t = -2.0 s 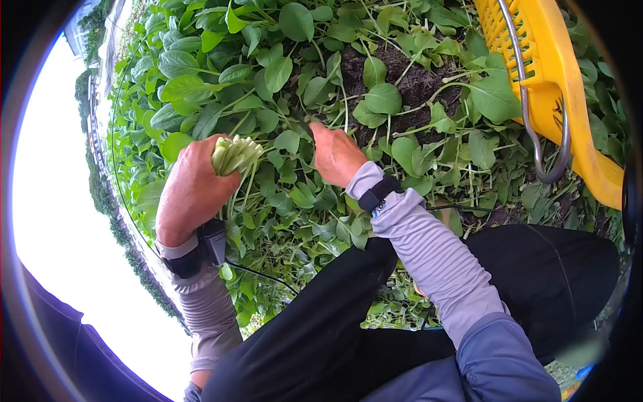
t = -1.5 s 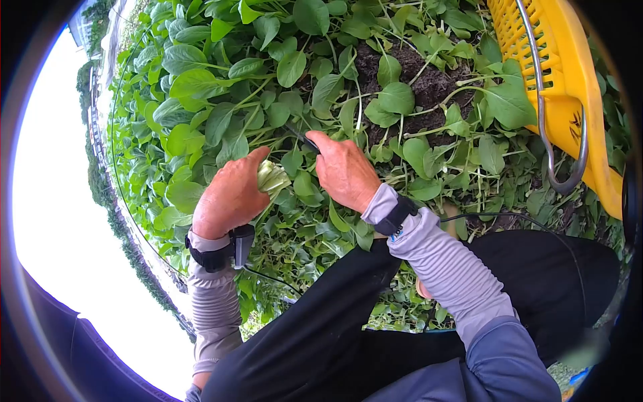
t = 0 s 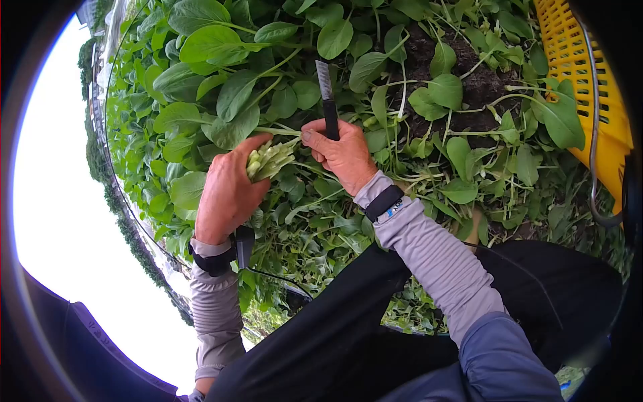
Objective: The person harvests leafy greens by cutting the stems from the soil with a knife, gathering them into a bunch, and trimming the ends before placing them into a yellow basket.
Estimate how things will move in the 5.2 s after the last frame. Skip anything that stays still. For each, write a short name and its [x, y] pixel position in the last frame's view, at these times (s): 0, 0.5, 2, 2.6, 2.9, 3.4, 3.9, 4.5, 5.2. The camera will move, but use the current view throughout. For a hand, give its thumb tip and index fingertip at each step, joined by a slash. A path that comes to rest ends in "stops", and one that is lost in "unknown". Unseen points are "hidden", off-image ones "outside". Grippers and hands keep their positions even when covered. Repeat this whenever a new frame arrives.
black-handled knife: [328, 98] [359, 141] [337, 144] [305, 137] [305, 137] [305, 137] [344, 176] [373, 135] [342, 165]
thick bunch of leafy greens: [267, 163] [282, 206] [254, 225] [270, 185] [254, 141] [239, 197] [257, 245] [257, 249] [237, 254]
left hand: [266, 173]/[266, 140] [300, 218]/[303, 181] [259, 235]/[249, 174] [267, 196]/[261, 155] [249, 151]/[241, 138] [247, 201]/[235, 169] [275, 264]/[273, 206] [263, 263]/[240, 175] [246, 272]/[243, 228]
right hand: [303, 135]/[303, 133] [323, 190]/[318, 176] [326, 169]/[316, 159] [322, 158]/[318, 135] [300, 148]/[300, 136] [295, 178]/[290, 160] [303, 242]/[319, 220] [306, 229]/[303, 199] [353, 180]/[352, 162]

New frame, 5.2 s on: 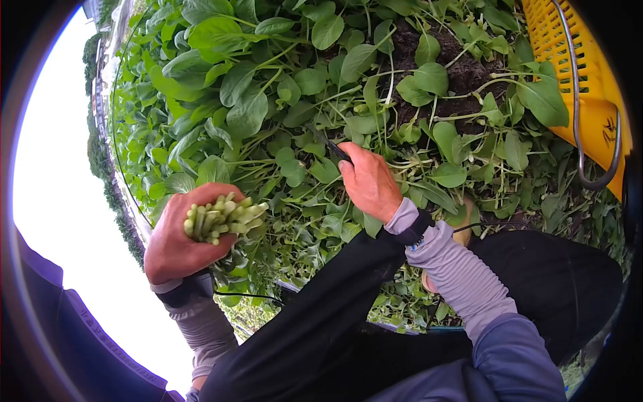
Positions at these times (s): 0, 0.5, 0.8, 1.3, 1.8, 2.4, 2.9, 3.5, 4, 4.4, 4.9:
black-handled knife: [333, 149] [308, 177] [282, 163] [316, 179] [366, 125] [319, 149] [310, 113] [300, 130] [291, 145] [357, 90] [343, 82]
thick bunch of leafy greens: [227, 221] [267, 206] [266, 197] [252, 214] [239, 217] [259, 201] [228, 212] [245, 189] [237, 219] [246, 188] [252, 159]
left hand: [234, 241]/[234, 197] [262, 219]/[252, 174] [263, 207]/[257, 195] [251, 228]/[249, 197] [240, 229]/[252, 188] [263, 214]/[276, 161] [227, 219]/[234, 178] [242, 198]/[234, 180] [244, 225]/[246, 193] [252, 220]/[249, 170] [264, 183]/[268, 120]
right hand: [344, 163]/[343, 146] [334, 195]/[316, 176] [295, 182]/[293, 178] [323, 206]/[320, 192] [329, 156]/[328, 156] [293, 195]/[297, 178] [319, 143]/[319, 120] [283, 183]/[277, 170] [278, 181]/[273, 165] [321, 128]/[312, 121] [314, 118]/[304, 113]

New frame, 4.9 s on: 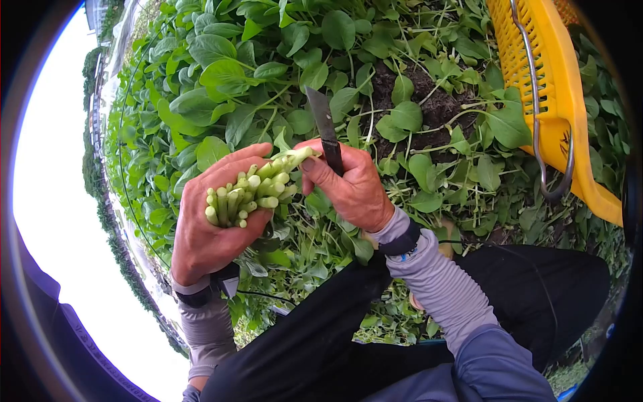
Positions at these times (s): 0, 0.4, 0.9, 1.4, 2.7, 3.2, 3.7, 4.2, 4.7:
black-handled knife: [327, 131] [299, 143] [343, 151] [231, 236] hidden hidden hidden hidden [472, 166]
thick bunch of leafy greens: [251, 193] [256, 197] [240, 204] [200, 195] hidden [550, 68] [558, 45] stops
left hand: [264, 214]/[267, 164] [272, 215]/[279, 169] [235, 216]/[236, 153] [207, 206]/[183, 148] [330, 170]/[318, 110] [274, 139]/[277, 75] unknown
right hand: [303, 162]/[295, 157] [290, 172]/[289, 178] [324, 156]/[324, 137] [233, 282]/[238, 147] unknown

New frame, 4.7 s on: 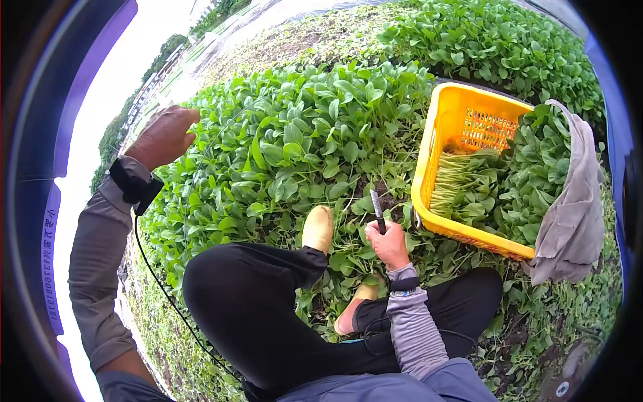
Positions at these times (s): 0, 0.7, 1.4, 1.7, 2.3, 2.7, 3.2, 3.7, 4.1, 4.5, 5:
black-handled knife: [379, 213] [378, 166] [376, 150] [372, 154] [370, 154] [371, 152] [367, 161] [363, 160] [364, 162] [378, 153] [379, 138]
small bunch of leafy greens: hidden hidden [370, 114] [367, 114] [364, 116] [361, 115] [382, 113] [351, 136] [360, 132] [376, 106] [358, 116]
left hand: [193, 133]/[195, 118] [388, 149]/[391, 154] [367, 144]/[367, 143] [362, 150]/[366, 146] [362, 152]/[363, 148] [361, 145]/[363, 144] [383, 126]/[385, 123] [353, 152]/[354, 151] [361, 139]/[365, 135] [378, 109]/[382, 107] [357, 117]/[358, 115]
right hand: [367, 229]/[369, 231] [377, 175]/[385, 162] [376, 155]/[378, 150] [371, 158]/[375, 154] [367, 161]/[370, 157] [370, 158]/[373, 153] [366, 165]/[370, 160] [362, 165]/[365, 162] [364, 167]/[367, 162] [377, 158]/[381, 152] [377, 142]/[380, 138]

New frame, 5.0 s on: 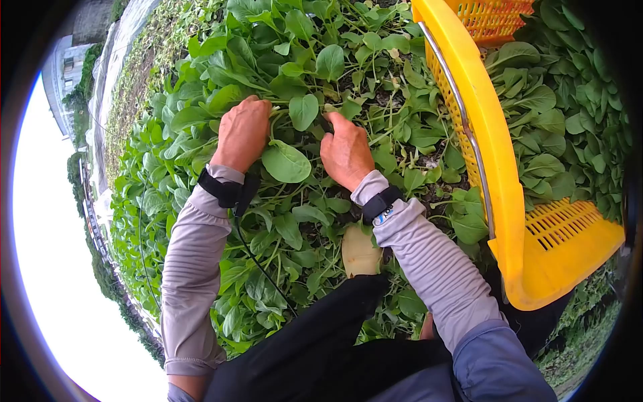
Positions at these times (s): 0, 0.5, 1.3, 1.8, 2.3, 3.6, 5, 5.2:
black-handled knife: [325, 124] hidden hidden [340, 118] [364, 152] [373, 149] [405, 90] [335, 160]
small bunch of leafy greens: [263, 116] [279, 103] [265, 118] [240, 176] [233, 225] [318, 139] [290, 111] [318, 125]
left hand: [263, 118]/[262, 114] [282, 101]/[279, 100] [260, 118]/[264, 112] [248, 181]/[242, 159] [258, 252]/[242, 186] [334, 153]/[329, 139] [300, 112]/[298, 98] [327, 138]/[322, 130]
right hand: [328, 135]/[326, 121] [318, 122]/[320, 107] [299, 143]/[304, 137] [307, 167]/[310, 134] [334, 198]/[329, 187] [375, 180]/[375, 160] [392, 115]/[398, 101] [348, 166]/[348, 143]

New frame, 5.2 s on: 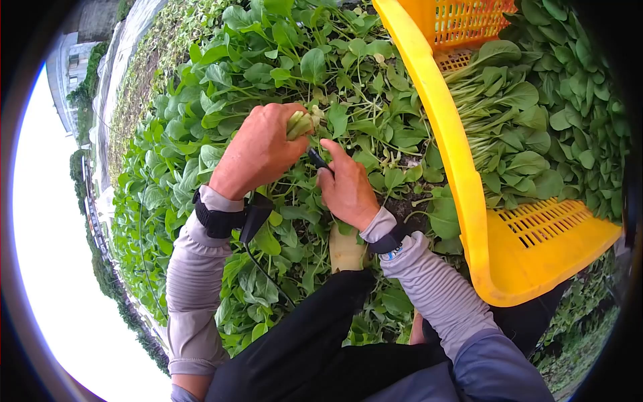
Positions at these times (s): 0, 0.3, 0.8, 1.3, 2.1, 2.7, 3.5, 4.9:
black-handled knife: [316, 159] [305, 157] [318, 166] [315, 173] [308, 147] [339, 148] [307, 179] [288, 193]
small bunch of leafy greens: [296, 126] [293, 142] [277, 132] [296, 161] [276, 187] [284, 187] [289, 169] [253, 182]
left hand: [304, 137]/[300, 130] [286, 154]/[283, 147] [281, 143]/[273, 141] [290, 174]/[287, 167] [288, 192]/[286, 178] [290, 188]/[286, 174] [292, 183]/[287, 178] [261, 193]/[254, 188]
right hand: [328, 164]/[329, 143] [312, 167]/[312, 157] [340, 181]/[330, 170] [327, 182]/[324, 169] [310, 179]/[309, 181] [318, 186]/[320, 189] [322, 191]/[312, 176] [296, 205]/[292, 192]

